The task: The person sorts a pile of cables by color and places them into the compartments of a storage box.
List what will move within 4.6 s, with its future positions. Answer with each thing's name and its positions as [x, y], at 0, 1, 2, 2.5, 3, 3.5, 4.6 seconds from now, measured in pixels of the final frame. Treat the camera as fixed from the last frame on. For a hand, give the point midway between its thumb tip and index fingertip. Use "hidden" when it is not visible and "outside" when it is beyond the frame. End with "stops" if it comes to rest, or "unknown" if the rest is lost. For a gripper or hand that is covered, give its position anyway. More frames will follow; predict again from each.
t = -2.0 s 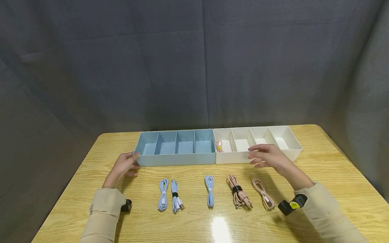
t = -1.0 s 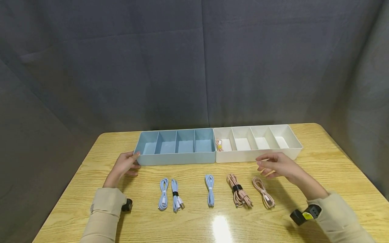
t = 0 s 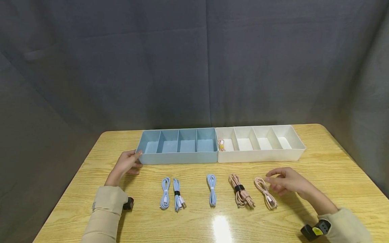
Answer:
small pink coiled cable: [266, 192] [265, 192] [268, 190] [268, 184] [267, 175] [265, 166] [259, 146]
right hand: [262, 174] [258, 182] [261, 181] [262, 174] [261, 166] [260, 157] [254, 141]

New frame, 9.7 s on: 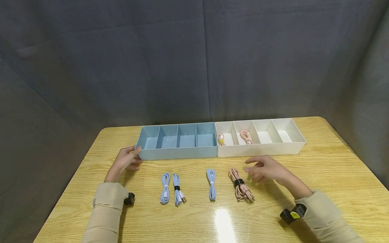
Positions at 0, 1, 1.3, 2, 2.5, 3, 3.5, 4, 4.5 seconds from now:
pink cable with black strap: [240, 184] [240, 184] [241, 185] [242, 182] [245, 178] [247, 174] [249, 170] [256, 160] [260, 153]
right hand: [243, 163] [236, 172] [235, 173] [239, 171] [242, 167] [244, 163] [247, 160] [254, 151] [259, 145]

